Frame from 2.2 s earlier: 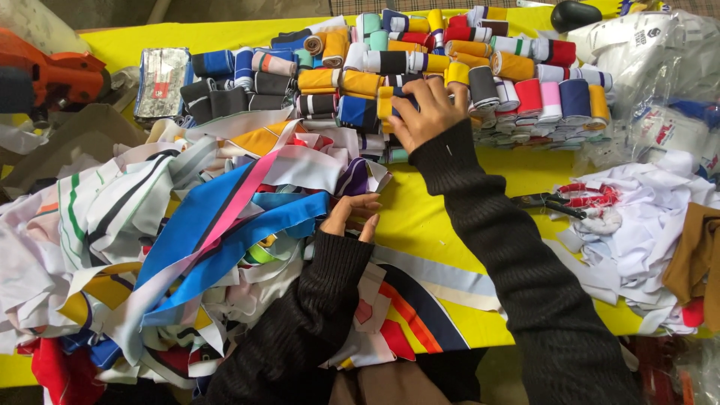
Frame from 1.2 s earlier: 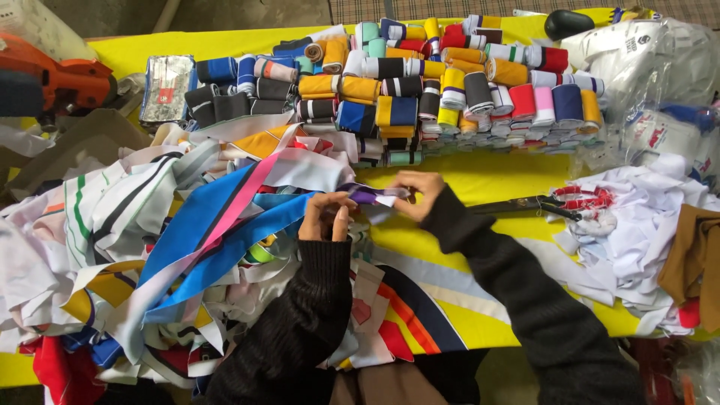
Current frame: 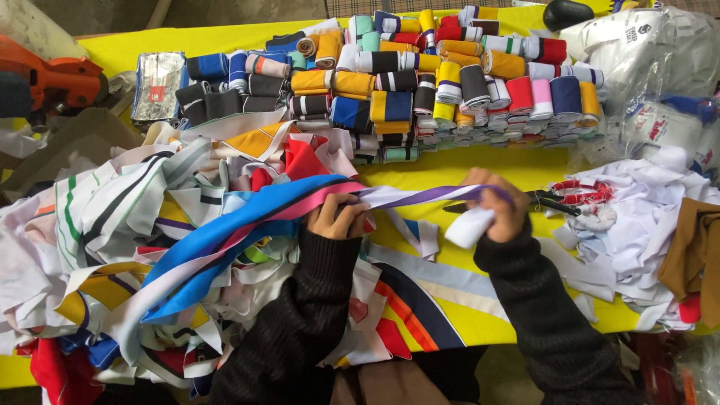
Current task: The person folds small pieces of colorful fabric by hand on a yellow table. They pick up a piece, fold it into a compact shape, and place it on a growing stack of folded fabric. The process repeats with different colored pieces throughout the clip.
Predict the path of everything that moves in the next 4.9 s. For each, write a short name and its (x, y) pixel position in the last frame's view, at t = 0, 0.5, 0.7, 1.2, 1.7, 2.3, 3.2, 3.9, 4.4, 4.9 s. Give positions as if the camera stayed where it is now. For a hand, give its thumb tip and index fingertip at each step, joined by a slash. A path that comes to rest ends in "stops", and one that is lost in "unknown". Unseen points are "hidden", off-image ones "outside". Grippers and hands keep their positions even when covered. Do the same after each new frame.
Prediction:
purple and white fabric strip: (439, 197) (419, 227) (452, 203) (418, 236) (406, 210) (417, 222) (385, 196) (357, 194) (409, 214) (424, 213)
left hand: (361, 207)/(363, 208) (395, 221)/(389, 230) (367, 213)/(372, 211) (400, 239)/(402, 233) (390, 182)/(383, 197) (397, 179)/(400, 179) (446, 264)/(436, 265) (446, 243)/(451, 242) (368, 208)/(369, 200) (426, 222)/(419, 229)
right hand: (487, 191)/(484, 210) (402, 241)/(413, 225) (446, 201)/(443, 210) (389, 262)/(396, 219) (394, 244)/(420, 216) (368, 327)/(387, 318) (374, 172)/(371, 184) (353, 189)/(351, 194) (444, 199)/(441, 201) (392, 244)/(396, 222)

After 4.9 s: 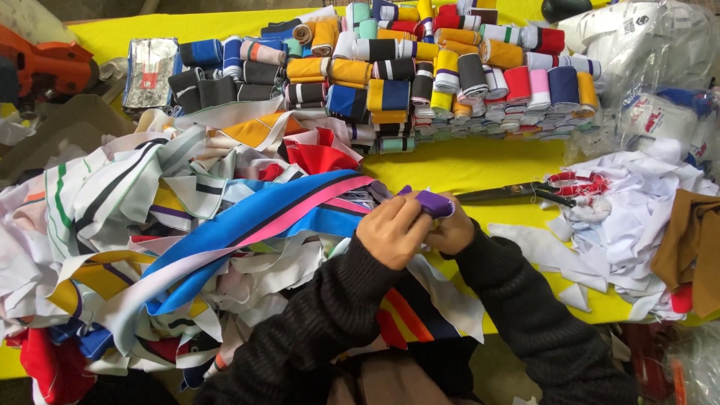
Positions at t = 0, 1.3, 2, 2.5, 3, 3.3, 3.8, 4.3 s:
purple and white fabric strip: (429, 205) (481, 187) (431, 190) (427, 185) (440, 194) (438, 198) (403, 196) (393, 198)
left hand: (431, 213)/(424, 220) (390, 205)/(381, 212) (394, 195)/(397, 214) (395, 205)/(392, 202) (414, 214)/(402, 191) (421, 233)/(409, 208) (378, 178)/(375, 183) (366, 181)/(365, 184)
right hand: (396, 235)/(400, 214) (563, 164)/(565, 154) (463, 184)/(482, 140) (419, 188)/(406, 210) (442, 174)/(393, 185) (430, 184)/(376, 198) (418, 178)/(413, 182) (391, 228)/(380, 221)

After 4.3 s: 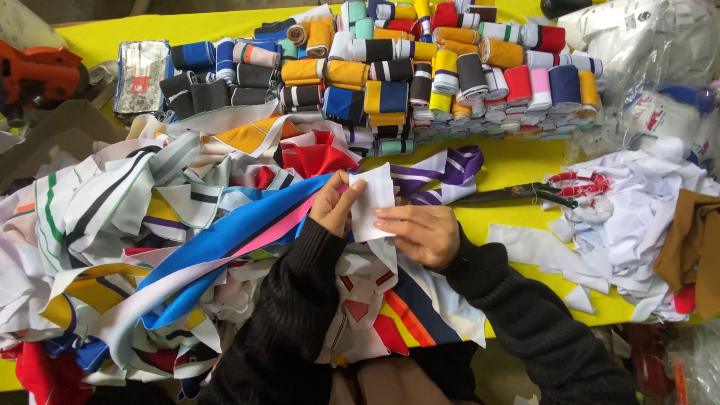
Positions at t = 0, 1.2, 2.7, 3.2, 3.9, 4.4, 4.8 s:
left hand: (357, 183)/(357, 186) (378, 202)/(377, 172) (377, 205)/(377, 176) (369, 201)/(371, 173) (359, 194)/(365, 164) (370, 201)/(366, 163) (366, 196)/(360, 158)
right hand: (382, 233)/(371, 226) (382, 228)/(401, 192) (394, 205)/(395, 195) (371, 232)/(378, 197) (386, 231)/(380, 224) (387, 214)/(409, 182) (363, 237)/(403, 172)

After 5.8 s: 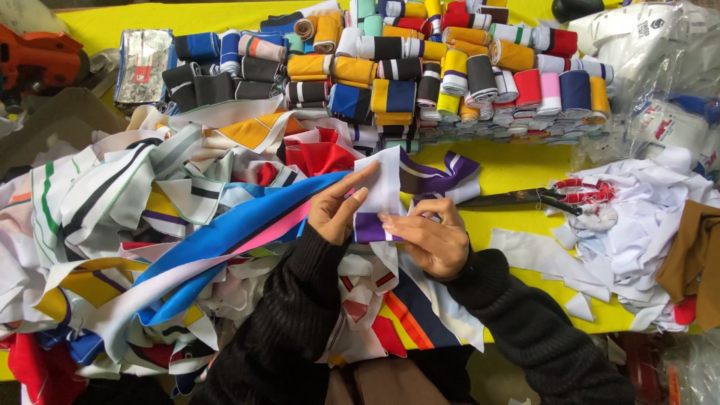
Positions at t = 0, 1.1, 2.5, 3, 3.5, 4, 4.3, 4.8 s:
purple and white fabric strip: (382, 209) (392, 206) (392, 204) (394, 200) (388, 196) (387, 200) (386, 200) (393, 203)
left hand: (364, 190)/(368, 164) (388, 204)/(389, 180) (370, 200)/(376, 171) (383, 205)/(382, 170) (376, 200)/(371, 164) (383, 202)/(376, 167) (378, 198)/(373, 168) (373, 215)/(381, 171)
right hand: (392, 234)/(381, 229) (405, 203)/(420, 200) (404, 208)/(402, 203) (409, 199)/(417, 185) (374, 235)/(413, 166) (386, 224)/(414, 174) (400, 214)/(388, 215) (398, 226)/(389, 225)

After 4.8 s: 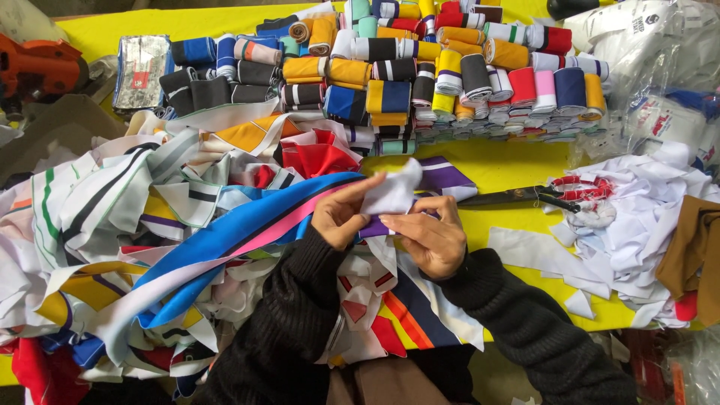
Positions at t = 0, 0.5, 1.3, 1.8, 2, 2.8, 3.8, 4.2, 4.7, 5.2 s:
left hand: (371, 215)/(378, 171) (395, 220)/(385, 169) (390, 211)/(381, 170) (384, 208)/(377, 178) (379, 204)/(371, 173) (371, 200)/(365, 165) (387, 209)/(385, 169) (382, 205)/(380, 167) (379, 205)/(376, 167) (368, 198)/(371, 168)
right hand: (395, 226)/(386, 225) (408, 200)/(406, 192) (399, 205)/(414, 188) (388, 218)/(384, 202) (384, 227)/(396, 192) (390, 243)/(380, 238) (407, 199)/(406, 187) (396, 212)/(417, 163) (397, 212)/(385, 202) (393, 232)/(384, 231)

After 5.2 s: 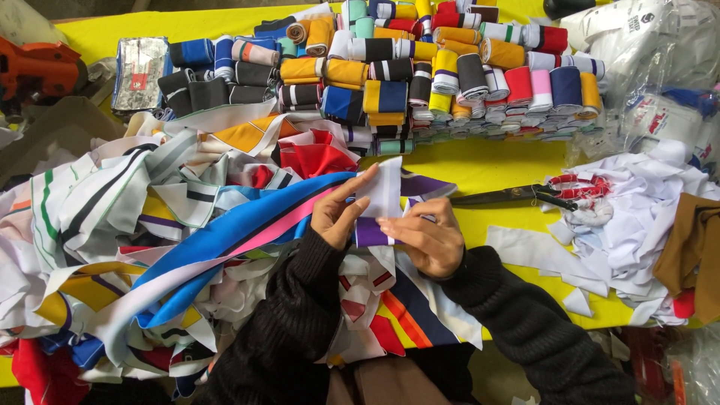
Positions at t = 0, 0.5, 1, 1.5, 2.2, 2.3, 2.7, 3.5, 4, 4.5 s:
left hand: (366, 198)/(370, 168) (390, 216)/(382, 168) (375, 202)/(367, 164) (375, 203)/(366, 165) (376, 206)/(364, 165) (378, 207)/(367, 167) (368, 200)/(375, 174) (386, 213)/(374, 166) (377, 202)/(364, 163) (367, 194)/(365, 162)
right hand: (391, 232)/(383, 231) (404, 204)/(400, 194) (371, 234)/(399, 175) (398, 215)/(394, 198) (388, 244)/(381, 235) (393, 236)/(386, 227) (398, 213)/(393, 202) (398, 208)/(409, 189) (381, 221)/(375, 218) (380, 244)/(371, 244)

